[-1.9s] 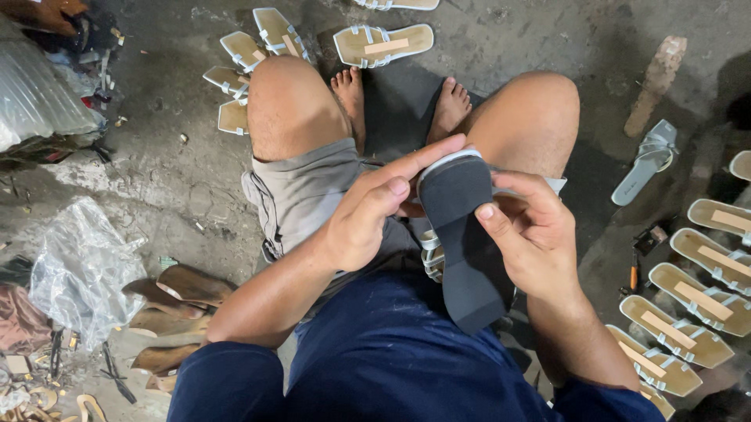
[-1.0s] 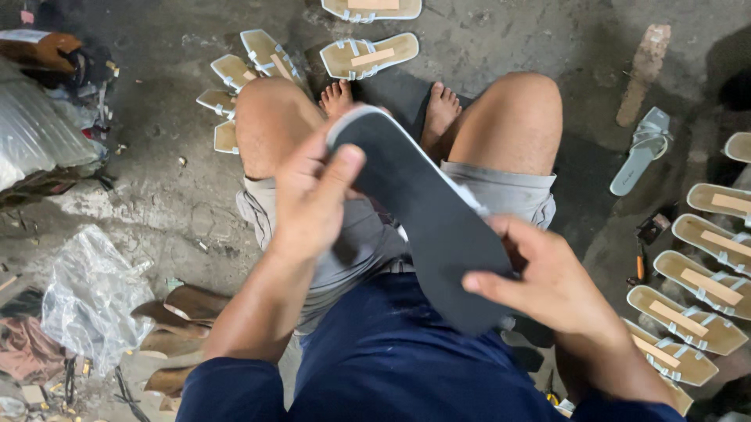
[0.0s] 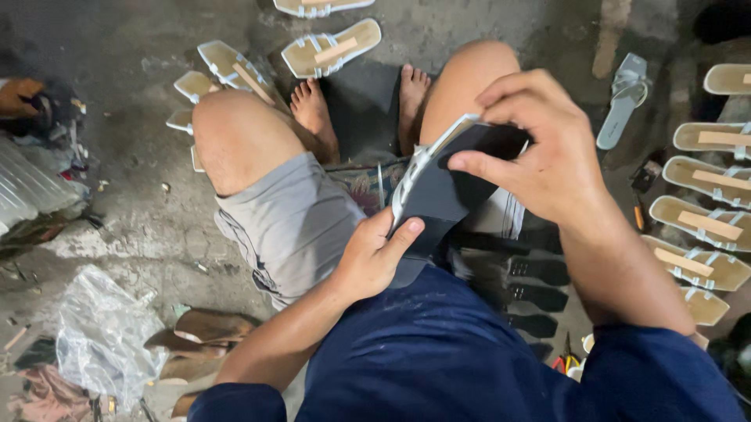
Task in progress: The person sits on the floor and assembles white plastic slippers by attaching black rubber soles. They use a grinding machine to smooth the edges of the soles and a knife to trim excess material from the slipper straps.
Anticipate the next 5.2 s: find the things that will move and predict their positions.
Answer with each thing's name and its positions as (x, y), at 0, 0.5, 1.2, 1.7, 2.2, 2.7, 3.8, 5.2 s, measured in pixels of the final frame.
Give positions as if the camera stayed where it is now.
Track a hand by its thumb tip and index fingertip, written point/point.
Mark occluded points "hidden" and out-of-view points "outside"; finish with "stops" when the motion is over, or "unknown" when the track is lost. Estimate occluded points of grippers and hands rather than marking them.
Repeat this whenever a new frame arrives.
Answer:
white slipper with black sole: (448, 190) (428, 196) (423, 207) (382, 174) (392, 165) (425, 178) (428, 191) (477, 177)
left hand: (416, 226)/(418, 215) (419, 203)/(412, 150) (397, 210)/(393, 181) (293, 157)/(270, 118) (421, 201)/(431, 176) (428, 193)/(432, 172) (427, 207)/(435, 179) (442, 271)/(424, 232)
right hand: (466, 161)/(491, 129) (470, 163)/(471, 151) (471, 181)/(463, 165) (446, 219)/(449, 172) (439, 196)/(444, 178) (456, 193)/(460, 171) (502, 200)/(492, 183) (468, 267)/(459, 224)

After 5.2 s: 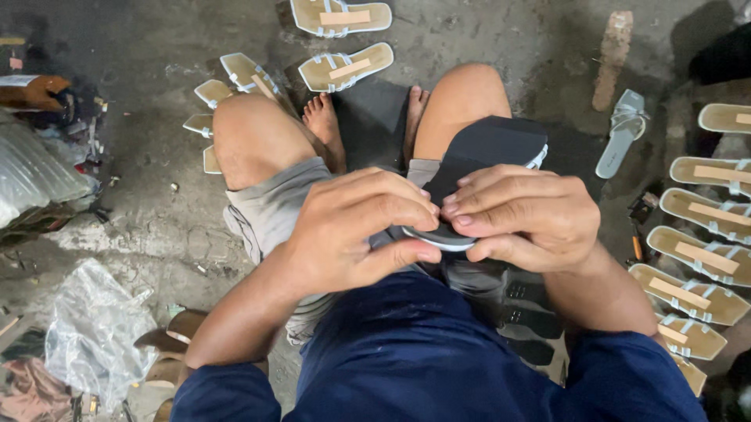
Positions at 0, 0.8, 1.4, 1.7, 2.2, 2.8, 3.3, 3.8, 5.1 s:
white slipper with black sole: (479, 170) (439, 160) (427, 168) (419, 154) (444, 142) (400, 143) (387, 204) (365, 211) (380, 217)
black-handled hammer: (467, 254) (467, 254) (467, 254) (467, 254) (467, 254) (467, 254) (456, 238) (446, 222) (455, 233)
left hand: (441, 259)/(426, 219) (415, 218)/(404, 202) (388, 219)/(377, 195) (388, 199)/(379, 178) (381, 185)/(373, 173) (394, 151)/(394, 143) (353, 160)/(370, 148) (367, 206)/(327, 118) (388, 251)/(369, 152)
right hand: (467, 257)/(460, 216) (420, 212)/(425, 193) (426, 197)/(424, 176) (413, 181)/(409, 167) (449, 225)/(467, 203) (427, 162)/(409, 158) (415, 204)/(401, 202) (444, 258)/(417, 218) (417, 250)/(410, 237)

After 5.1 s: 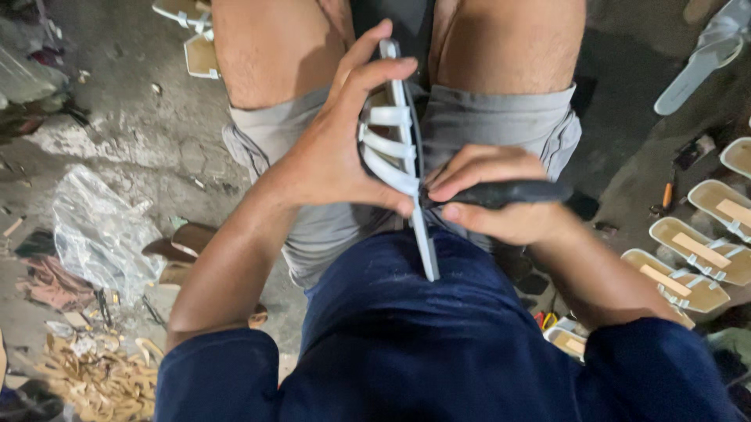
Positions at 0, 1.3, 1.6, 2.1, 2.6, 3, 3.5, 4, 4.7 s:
white slipper with black sole: (405, 164) (409, 165) (417, 165) (417, 168) (424, 156) (438, 145) (431, 161) (420, 168) (418, 161)
black-handled hammer: (499, 193) (515, 182) (540, 184) (563, 181) (571, 181) (599, 197) (588, 238) (554, 212) (565, 213)
left hand: (409, 206)/(399, 74) (410, 191)/(402, 54) (421, 199)/(421, 69) (418, 185)/(418, 71) (426, 178)/(438, 63) (437, 205)/(457, 106) (441, 201)/(463, 123) (431, 182)/(451, 128) (442, 193)/(453, 144)
right hand: (445, 210)/(439, 193) (452, 193)/(450, 173) (460, 203)/(452, 182) (462, 197)/(456, 173) (470, 180)/(470, 158) (485, 202)/(484, 180) (474, 203)/(476, 183) (478, 190)/(479, 169) (492, 200)/(495, 171)

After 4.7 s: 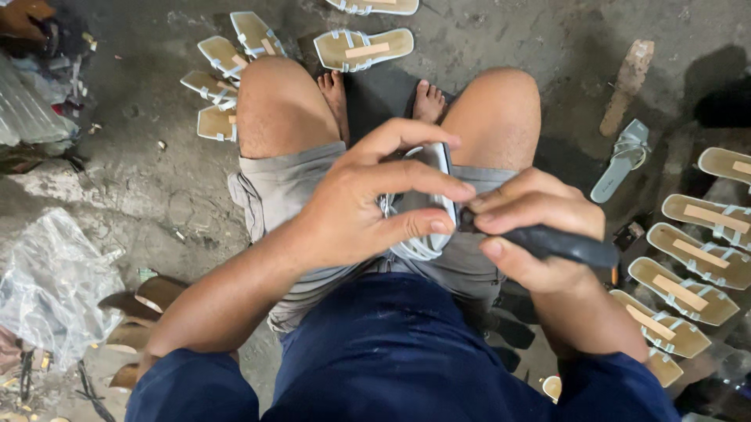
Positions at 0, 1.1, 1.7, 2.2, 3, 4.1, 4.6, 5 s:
white slipper with black sole: (432, 205) (414, 211) (416, 227) (418, 244) (408, 218) (407, 211) (405, 201) (406, 203)
black-handled hammer: (542, 241) (502, 246) (488, 254) (489, 248) (495, 260) (490, 264) (482, 280) (475, 270)
left hand: (448, 230)/(459, 194) (428, 248)/(441, 174) (421, 252)/(432, 208) (419, 250)/(423, 227) (425, 280)/(443, 209) (428, 245)/(433, 203) (403, 271)/(387, 146) (407, 284)/(417, 176)
right hand: (482, 240)/(485, 218) (456, 252)/(451, 238) (445, 253)/(444, 241) (443, 255)/(443, 243) (452, 276)/(446, 264) (443, 262)/(455, 226) (442, 293)/(439, 270) (430, 287)/(426, 274)

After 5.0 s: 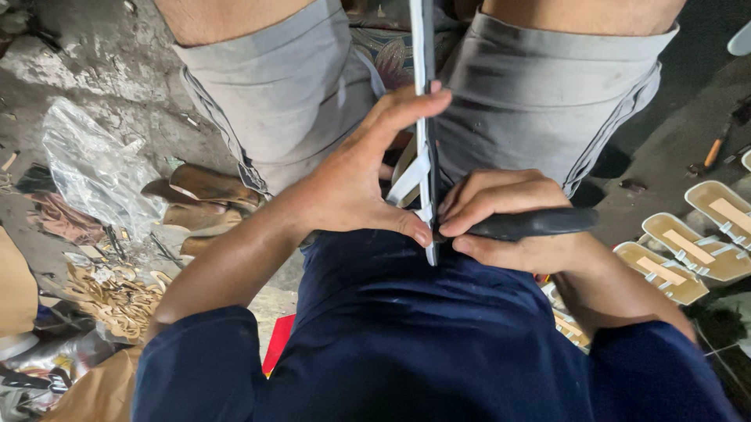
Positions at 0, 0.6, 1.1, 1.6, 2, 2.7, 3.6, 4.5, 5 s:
white slipper with black sole: (424, 135) (421, 142) (446, 137) (448, 142) (441, 150) (453, 164) (463, 162) (446, 115) (471, 189)
black-handled hammer: (519, 224) (522, 233) (538, 223) (528, 222) (520, 218) (534, 207) (527, 234) (484, 214) (492, 200)
left hand: (426, 241)/(439, 94) (428, 240)/(437, 129) (437, 242)/(465, 147) (438, 222)/(459, 165) (431, 229)/(471, 108) (439, 224)/(472, 127) (437, 221)/(468, 103) (461, 134)/outside (511, 198)/(569, 12)
right hand: (457, 244)/(450, 229) (462, 243)/(457, 228) (474, 247)/(465, 228) (476, 237)/(476, 218) (477, 233)/(474, 217) (476, 235)/(469, 217) (494, 235)/(490, 212) (499, 235)/(500, 175) (586, 179)/(590, 152)

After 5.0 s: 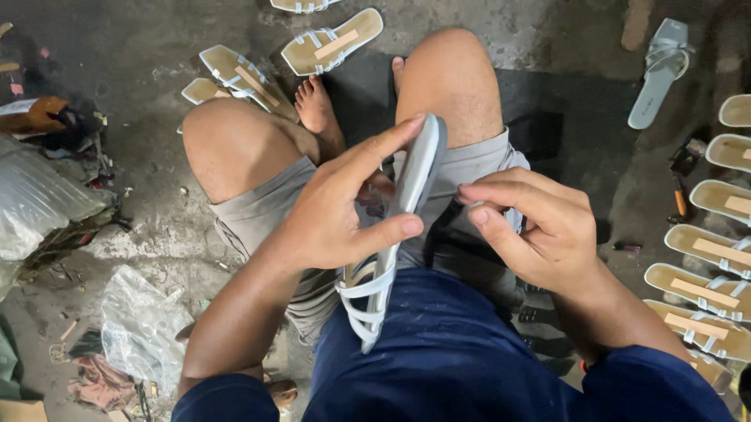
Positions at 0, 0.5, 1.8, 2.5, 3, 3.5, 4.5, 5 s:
white slipper with black sole: (397, 229) (411, 231) (543, 82) (597, 82) (634, 46) outside stops
left hand: (419, 229)/(414, 117) (435, 248)/(437, 136) (282, 137)/(234, 73) (198, 155)/(190, 143) (224, 162)/(211, 149) (234, 169)/(220, 152) (258, 289)/(237, 275) (234, 269)/(207, 252)
right hand: (479, 207)/(473, 189) (482, 207)/(482, 203) (586, 168)/(566, 168) (578, 127)/(582, 139) (571, 110)/(597, 112) (571, 59)/(592, 53) outside outside

